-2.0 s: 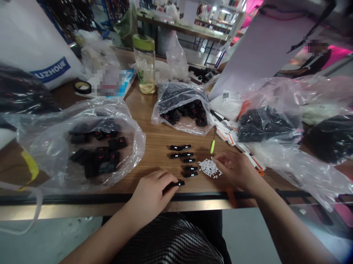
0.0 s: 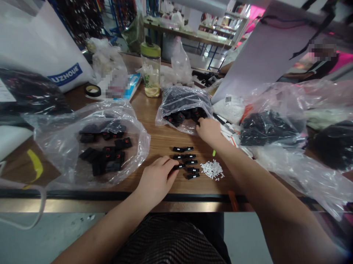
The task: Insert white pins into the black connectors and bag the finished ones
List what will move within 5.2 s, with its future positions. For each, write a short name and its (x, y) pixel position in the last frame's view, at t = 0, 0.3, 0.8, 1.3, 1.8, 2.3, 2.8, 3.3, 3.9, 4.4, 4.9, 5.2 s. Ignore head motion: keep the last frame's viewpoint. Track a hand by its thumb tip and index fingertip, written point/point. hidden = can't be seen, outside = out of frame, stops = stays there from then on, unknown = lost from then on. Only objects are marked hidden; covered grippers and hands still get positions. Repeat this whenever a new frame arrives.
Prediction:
black connector: hidden (197, 136) (185, 192) (174, 187) (177, 188) (177, 191) stops
left hand: (175, 169)/(178, 165) (175, 171)/(179, 165) (183, 196)/(187, 191) (174, 188)/(179, 185) (174, 189)/(177, 189) (176, 192)/(178, 192) stops
right hand: (198, 125)/(199, 124) (198, 141)/(199, 124) (218, 183)/(214, 178) (224, 176)/(225, 182) (224, 178)/(222, 180) (188, 193)/(187, 198) (186, 192)/(182, 194) (187, 192)/(187, 199) (183, 192)/(184, 200) (185, 192)/(182, 196) (184, 192)/(183, 199) (184, 194)/(179, 194)

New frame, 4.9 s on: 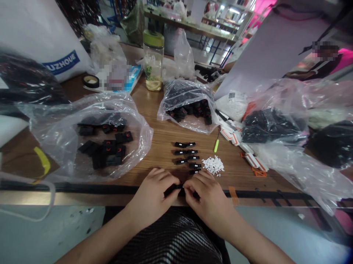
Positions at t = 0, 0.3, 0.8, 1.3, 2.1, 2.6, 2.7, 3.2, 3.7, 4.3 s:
black connector: (178, 187) (178, 187) (179, 186) (180, 185) (180, 185) (176, 187) (177, 187) (175, 187) (180, 169) (180, 168)
left hand: (177, 188)/(179, 188) (178, 188)/(179, 187) (177, 187)/(180, 188) (178, 187)/(179, 188) (178, 187)/(179, 187) (177, 187)/(179, 188) (177, 187)/(179, 187) (175, 186)/(179, 186) (174, 171)/(177, 169) (176, 172)/(177, 167)
right hand: (187, 187)/(185, 194) (187, 188)/(181, 188) (196, 187)/(190, 184) (226, 171)/(226, 177) (216, 181)/(215, 184) (186, 187)/(183, 192) (185, 189)/(181, 191) (185, 193)/(178, 187) (212, 127)/(211, 128) (209, 123)/(207, 119)

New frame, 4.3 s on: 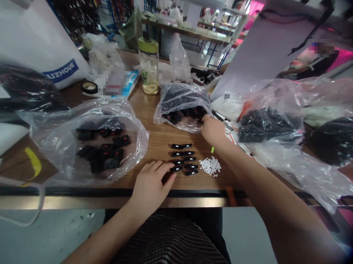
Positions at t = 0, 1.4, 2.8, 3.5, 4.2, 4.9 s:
black connector: hidden (190, 186) (179, 186) (179, 187) (182, 190) (179, 190)
left hand: (172, 173)/(173, 169) (186, 191)/(190, 187) (177, 189)/(182, 185) (177, 189)/(181, 186) (178, 191)/(180, 189) (176, 191)/(178, 189)
right hand: (205, 125)/(203, 120) (196, 194)/(208, 172) (226, 171)/(224, 172) (226, 173)/(223, 172) (195, 189)/(193, 192) (187, 193)/(181, 186)

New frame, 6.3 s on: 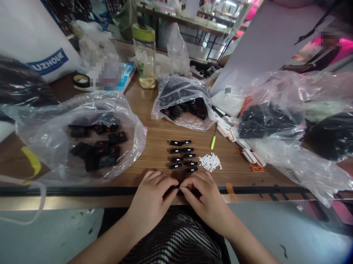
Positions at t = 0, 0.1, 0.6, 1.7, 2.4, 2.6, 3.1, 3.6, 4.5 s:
black connector: (176, 188) (176, 188) (175, 188) (176, 180) stops
green-handled pick tool: (213, 141) (213, 141) (213, 141) (219, 140) (228, 180) (229, 179) (210, 179) stops
right hand: (184, 187)/(185, 193) (183, 186)/(183, 191) (184, 189)/(178, 189) (221, 141)/(219, 141) (221, 182)/(217, 183) (218, 178)/(215, 183) (201, 175)/(195, 184) (199, 176)/(193, 185) (200, 176)/(192, 186)

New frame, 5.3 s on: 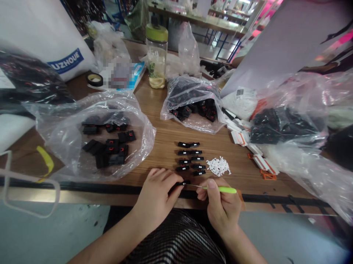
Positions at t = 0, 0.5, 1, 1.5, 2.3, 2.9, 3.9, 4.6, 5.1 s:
black connector: (183, 169) (183, 169) (183, 169) (182, 173) (182, 174) (182, 173) (184, 177) stops
green-handled pick tool: (218, 189) (207, 200) (240, 183) (218, 173) (214, 172) (215, 172) (236, 165) (214, 159) (213, 160)
left hand: (181, 185)/(182, 185) (181, 185)/(182, 185) (181, 182)/(182, 176) (180, 175)/(185, 173) (180, 176)/(185, 173) (180, 176)/(185, 173) (179, 175)/(185, 173) (181, 165)/(186, 162) (181, 165)/(187, 162)
right hand: (208, 181)/(199, 191) (196, 192)/(193, 198) (229, 175)/(217, 183) (212, 167)/(203, 175) (205, 167)/(198, 175) (206, 165)/(198, 175) (225, 157)/(214, 165) (206, 154)/(199, 162) (204, 155)/(198, 162)

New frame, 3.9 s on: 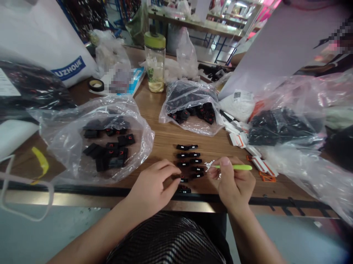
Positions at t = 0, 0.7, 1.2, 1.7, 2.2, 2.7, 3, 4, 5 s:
green-handled pick tool: (232, 167) (211, 162) (210, 162) (211, 164) (207, 163) (217, 147) (210, 147) (203, 150) (204, 151)
left hand: (177, 177)/(182, 175) (179, 168)/(185, 165) (179, 168)/(185, 165) (179, 168)/(185, 165) (179, 168)/(185, 164) (178, 165)/(183, 159) (181, 158)/(183, 155) stops
right hand: (221, 159)/(211, 167) (203, 156)/(196, 165) (201, 157)/(195, 164) (202, 159)/(196, 165) (196, 159)/(193, 166) (207, 143)/(201, 151) (202, 142)/(196, 149) (194, 147)/(191, 154) (194, 148)/(190, 155)

